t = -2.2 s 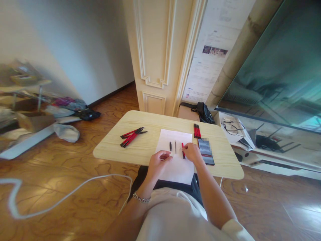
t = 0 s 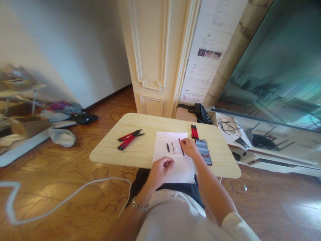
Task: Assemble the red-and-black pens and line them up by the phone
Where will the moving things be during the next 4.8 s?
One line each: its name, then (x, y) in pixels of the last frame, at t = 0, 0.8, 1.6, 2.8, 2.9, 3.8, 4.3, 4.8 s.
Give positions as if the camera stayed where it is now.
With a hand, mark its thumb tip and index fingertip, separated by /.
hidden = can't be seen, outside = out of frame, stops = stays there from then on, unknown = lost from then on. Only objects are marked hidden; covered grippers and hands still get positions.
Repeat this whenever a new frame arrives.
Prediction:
red pen barrel: (181, 147) (167, 157) stops
left hand: (174, 163)/(175, 163) (170, 158)/(171, 156) stops
right hand: (180, 142)/(181, 144) (175, 150)/(173, 150) (178, 148)/(176, 149) (175, 150)/(171, 150) (175, 150)/(171, 151) (177, 151)/(171, 149) (172, 145)/(175, 146) (175, 143)/(176, 144)

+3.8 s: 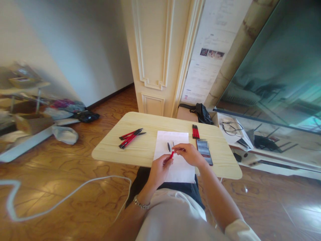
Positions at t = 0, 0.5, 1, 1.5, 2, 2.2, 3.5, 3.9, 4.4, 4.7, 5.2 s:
thin ink refill: (174, 144) (174, 146) (175, 143) (179, 140) (175, 145) (173, 147) (171, 148) (168, 146) stops
right hand: (178, 151)/(173, 149) (173, 145)/(176, 146) (176, 143)/(177, 144) (181, 136)/(180, 135) (175, 144)/(174, 143) (174, 147)/(172, 148) (174, 149)/(172, 147) (172, 145)/(171, 146) (172, 145)/(173, 142) (174, 147)/(173, 145) (176, 143)/(173, 143)

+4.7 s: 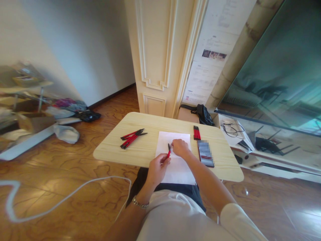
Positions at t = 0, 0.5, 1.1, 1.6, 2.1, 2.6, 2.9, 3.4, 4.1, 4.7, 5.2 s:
black pen grip tip: (169, 147) (169, 147) (169, 147) (169, 147) (169, 147) (169, 147) (169, 146) (174, 145) (177, 138) (173, 147) (174, 149)
right hand: (175, 148)/(174, 145) (177, 144)/(175, 144) (180, 138)/(179, 137) (178, 141)/(177, 140) (179, 143)/(177, 143) (172, 151)/(171, 149) (170, 145)/(172, 146) (173, 140)/(174, 141) (178, 133)/(180, 133) (174, 142)/(175, 140) (174, 146)/(171, 146)

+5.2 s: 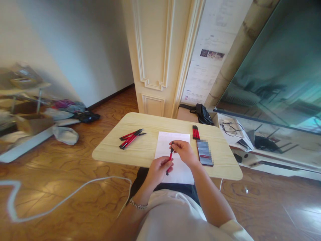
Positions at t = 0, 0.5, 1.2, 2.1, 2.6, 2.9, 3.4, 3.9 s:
right hand: (173, 146)/(170, 145) (170, 147)/(174, 150) (171, 147)/(174, 151) (173, 146)/(172, 148) (172, 147)/(171, 149) (176, 146)/(171, 147) (173, 147)/(170, 149) (175, 146)/(169, 147)

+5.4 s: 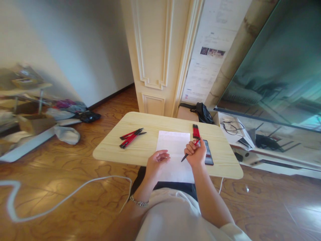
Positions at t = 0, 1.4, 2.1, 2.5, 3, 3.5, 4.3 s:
black pen grip tip: (185, 157) (189, 151) (182, 144) (180, 145) (181, 145) (186, 147) (187, 152)
left hand: (170, 158)/(167, 151) (171, 154)/(172, 151) (176, 154)/(179, 151) stops
right hand: (201, 138)/(195, 144) (202, 134)/(196, 138) (183, 142)/(184, 144) (181, 145)/(180, 146) (183, 145)/(182, 146) (188, 139)/(186, 142) (205, 137)/(196, 145)

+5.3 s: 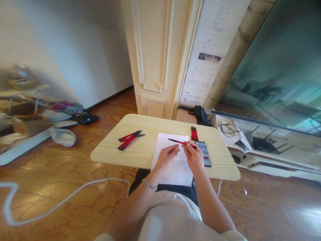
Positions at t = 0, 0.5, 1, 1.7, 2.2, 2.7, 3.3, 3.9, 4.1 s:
red pen barrel: (185, 143) (180, 149) (202, 134) (198, 135) stops
black pen grip tip: (173, 140) (174, 140) (201, 127) (197, 129) stops
red-and-black pen: (130, 140) (130, 140) (130, 140) (130, 140) (130, 140) (130, 140) (130, 140) (131, 141) (143, 139)
left hand: (178, 149)/(180, 148) (178, 146)/(179, 148) (174, 159)/(176, 155) (174, 159)/(176, 157) (174, 159)/(176, 156) (169, 155)/(171, 153) (131, 144)/(129, 144) (134, 141)/(132, 142) (145, 141)/(143, 141)
right hand: (188, 145)/(188, 143) (182, 152)/(180, 150) (202, 134)/(203, 133) (197, 135)/(199, 136) (198, 135)/(199, 136) (191, 140)/(191, 138) (178, 156)/(178, 151) stops

